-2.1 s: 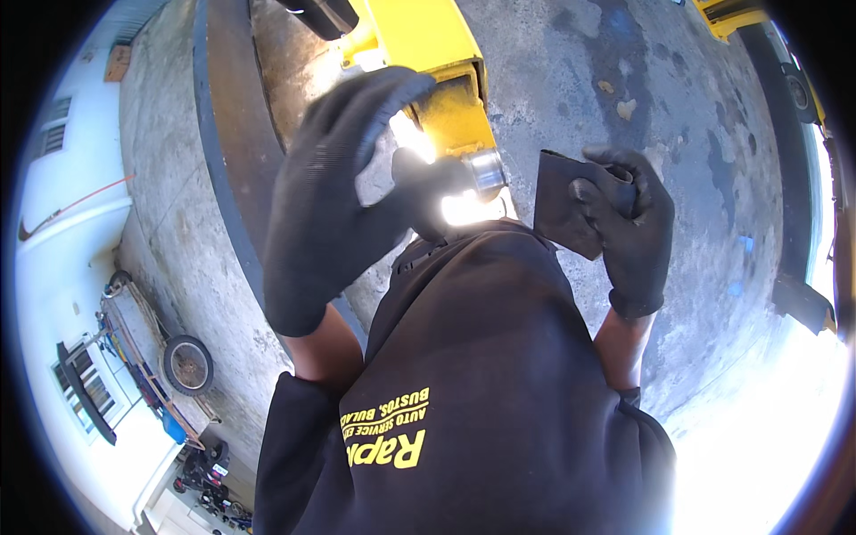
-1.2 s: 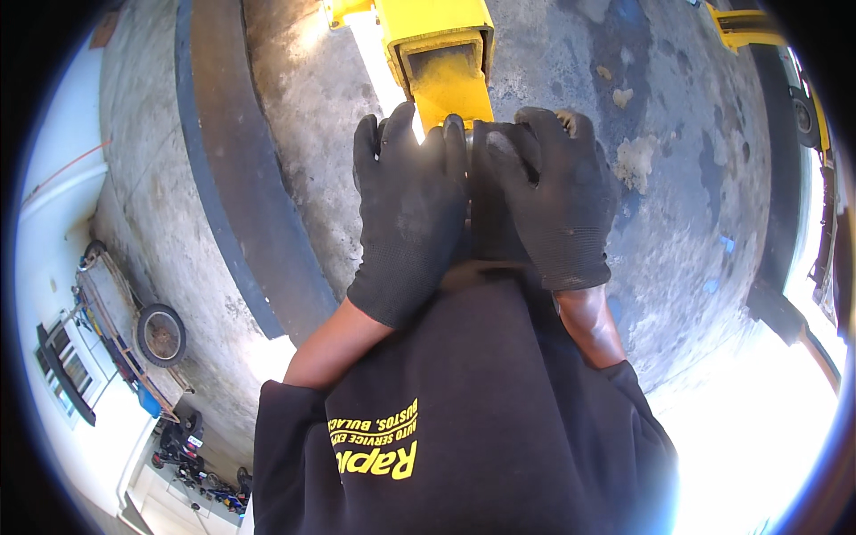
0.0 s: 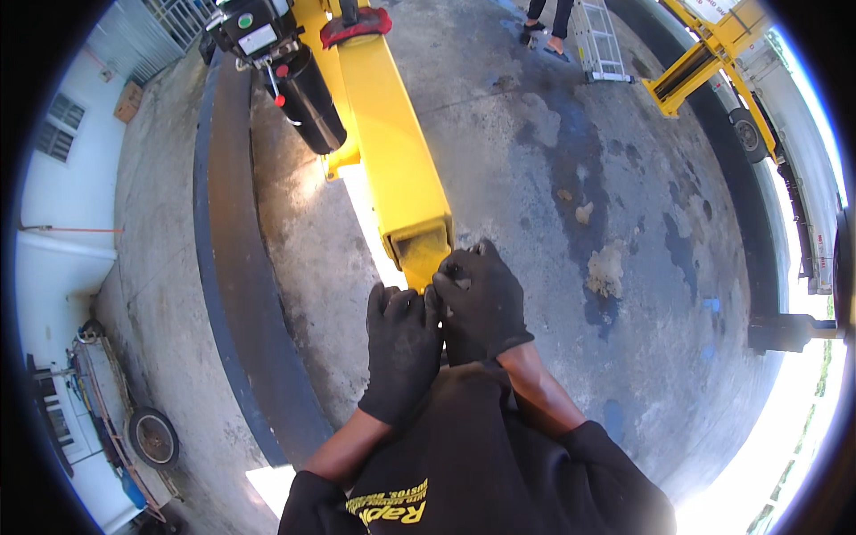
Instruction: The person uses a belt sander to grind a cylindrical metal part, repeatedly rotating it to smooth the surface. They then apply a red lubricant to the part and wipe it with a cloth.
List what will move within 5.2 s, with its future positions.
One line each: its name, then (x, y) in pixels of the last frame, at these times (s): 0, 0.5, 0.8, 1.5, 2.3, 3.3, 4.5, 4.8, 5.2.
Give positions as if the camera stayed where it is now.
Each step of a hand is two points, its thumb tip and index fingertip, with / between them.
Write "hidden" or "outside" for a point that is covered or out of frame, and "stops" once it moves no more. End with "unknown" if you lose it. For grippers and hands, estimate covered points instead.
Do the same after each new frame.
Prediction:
dark folded sandpaper sheet: (461, 325) (469, 330) (469, 321) (474, 332) (472, 336) (466, 308) (469, 313) (474, 329) (474, 335)
right hand: (441, 278)/(449, 270) (453, 288)/(461, 280) (445, 281)/(455, 272) (447, 297)/(462, 290) (450, 300)/(464, 295) (443, 266)/(457, 263) (442, 275)/(462, 270) (450, 285)/(468, 276) (454, 291)/(471, 282)

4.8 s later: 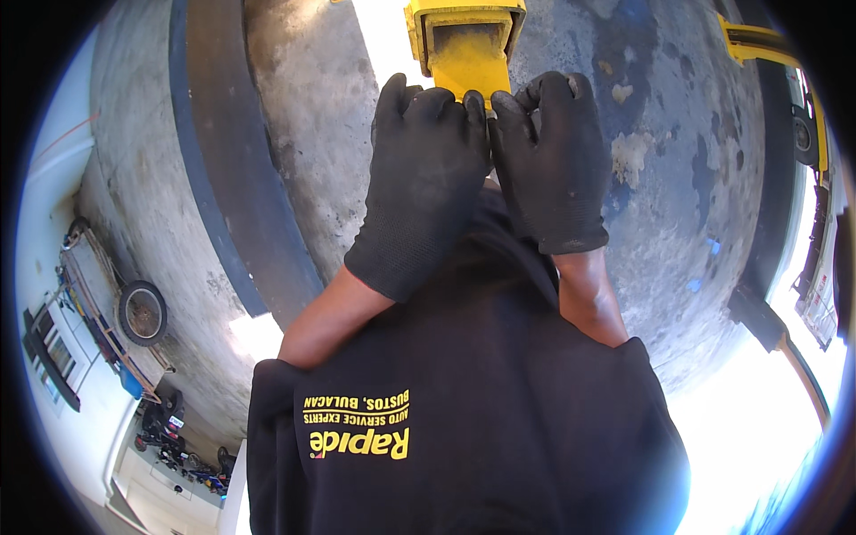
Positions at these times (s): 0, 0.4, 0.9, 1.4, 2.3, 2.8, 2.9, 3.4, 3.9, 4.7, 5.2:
dark folded sandpaper sheet: (519, 171) (518, 179) (514, 144) (520, 155) (518, 153) (515, 133) (515, 134) (518, 157) (519, 164) (521, 162) (525, 143)
right hand: (496, 104)/(523, 98) (500, 113)/(526, 108) (493, 83)/(522, 79) (504, 126)/(515, 110) (494, 120)/(504, 108) (494, 93)/(505, 79) (496, 95)/(507, 79) (500, 129)/(513, 118) (496, 132)/(509, 119) (499, 130)/(512, 120) (502, 102)/(514, 95)

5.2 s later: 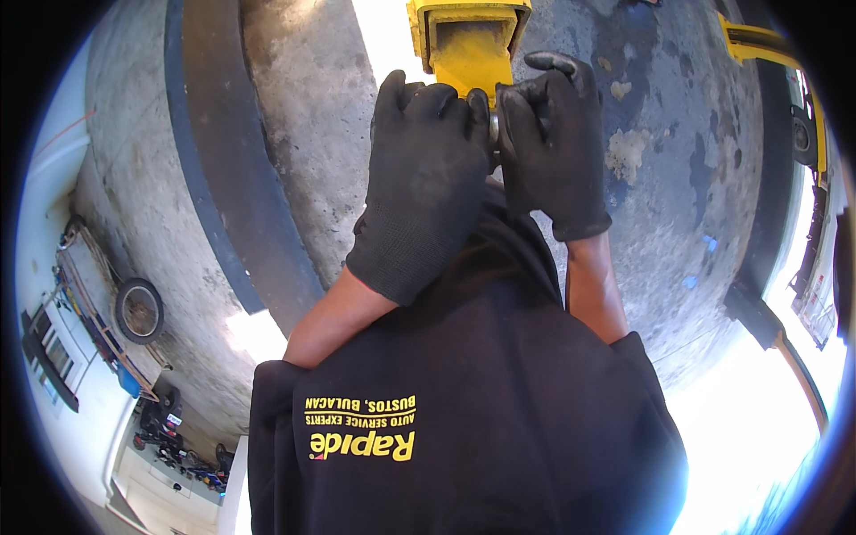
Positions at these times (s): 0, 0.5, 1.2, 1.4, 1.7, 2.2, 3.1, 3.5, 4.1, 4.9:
dark folded sandpaper sheet: (527, 142) (515, 128) (523, 151) (522, 143) (519, 132) (525, 142) (529, 168) stops
right hand: (505, 100)/(516, 93) (490, 95)/(503, 83) (502, 115)/(513, 106) (503, 111)/(511, 100) (502, 96)/(512, 89) (507, 107)/(519, 100) (513, 134)/(529, 127) (515, 136)/(531, 131) (514, 130)/(529, 123) (507, 133)/(521, 121)

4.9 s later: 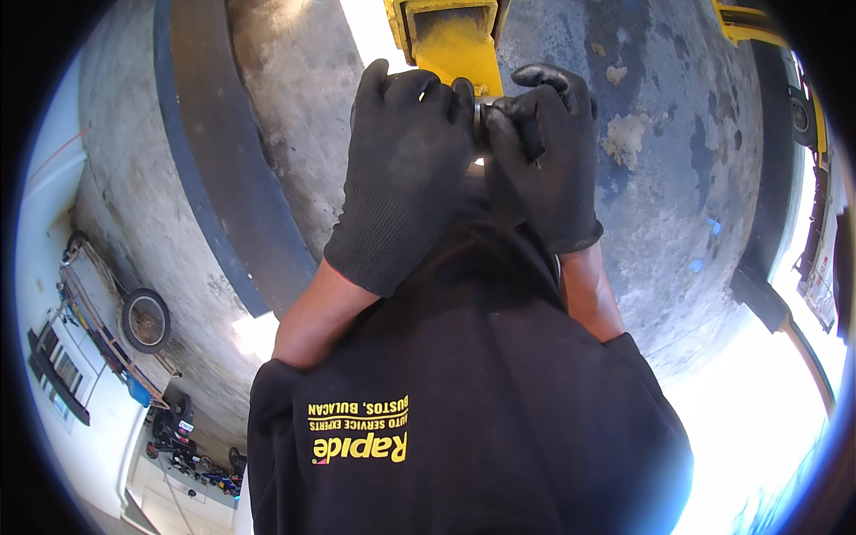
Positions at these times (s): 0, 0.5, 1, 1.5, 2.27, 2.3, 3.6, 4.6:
dark folded sandpaper sheet: (516, 154) (512, 123) (511, 125) (510, 149) (515, 158) (516, 168) (517, 158) (524, 137)
threaded metal cylinder with round black pad: (449, 130) (447, 128) (445, 127) (442, 126) (447, 147) (447, 147) hidden (452, 128)
left hand: (458, 131)/(459, 82) (453, 129)/(458, 82) (446, 128)/(455, 87) (449, 125)/(456, 86) (450, 152)/(470, 102) (449, 152)/(468, 103) (464, 140)/(468, 94) (469, 138)/(469, 88)
right hand: (496, 120)/(510, 108) (489, 92)/(501, 77) (484, 90)/(500, 78) (485, 118)/(502, 108) (493, 121)/(506, 110) (496, 130)/(510, 120) (505, 102)/(520, 97) (499, 164)/(496, 107)

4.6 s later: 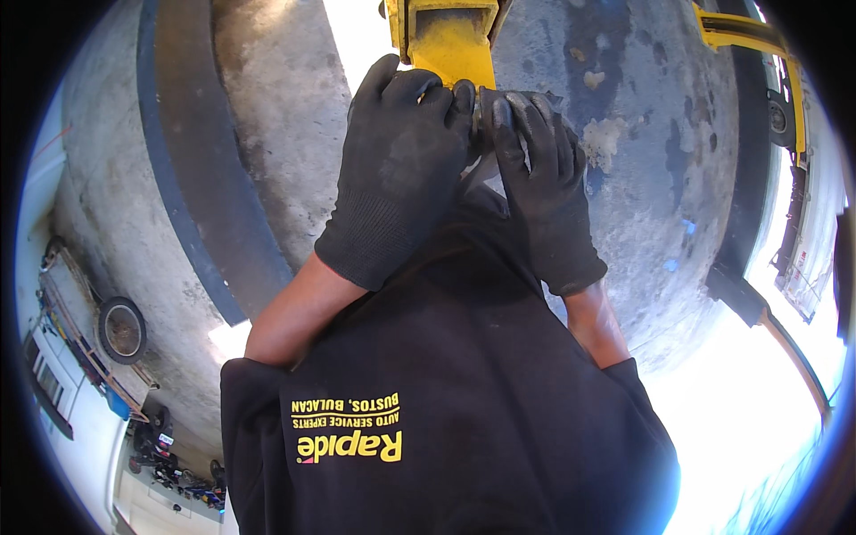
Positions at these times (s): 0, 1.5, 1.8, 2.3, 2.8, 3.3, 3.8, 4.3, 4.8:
dark folded sandpaper sheet: (515, 138) (521, 103) (530, 136) (520, 104) (507, 81) (516, 107) (529, 129) (527, 131) (515, 101)
right hand: (488, 165)/(490, 107) (506, 132)/(481, 74) (507, 171)/(487, 114) (499, 138)/(481, 81) (491, 118)/(471, 63) (491, 139)/(479, 85) (502, 164)/(484, 109) (496, 166)/(490, 114) (495, 130)/(476, 80)

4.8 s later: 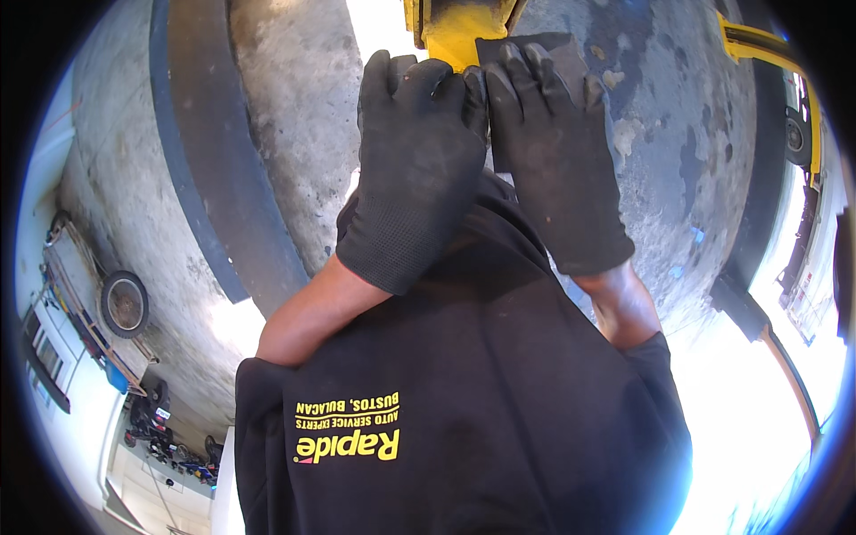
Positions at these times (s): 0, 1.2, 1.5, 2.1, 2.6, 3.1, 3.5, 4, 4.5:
dark folded sandpaper sheet: (530, 94) (536, 120) (560, 88) (527, 93) (546, 128) (540, 106) (539, 111) (532, 115) (541, 134)
left hand: (469, 110)/(467, 84) (462, 124)/(470, 72) (465, 128)/(472, 72) (466, 113)/(469, 80) (459, 122)/(476, 70) (465, 129)/(478, 74) (471, 131)/(490, 72) (444, 133)/(386, 44) (440, 139)/(425, 43)
right hand: (507, 122)/(490, 69) (515, 147)/(502, 94) (578, 118)/(542, 50) (512, 126)/(494, 70) (512, 165)/(500, 107) (531, 135)/(505, 81) (510, 136)/(523, 79) (524, 149)/(530, 78) (511, 163)/(516, 101)

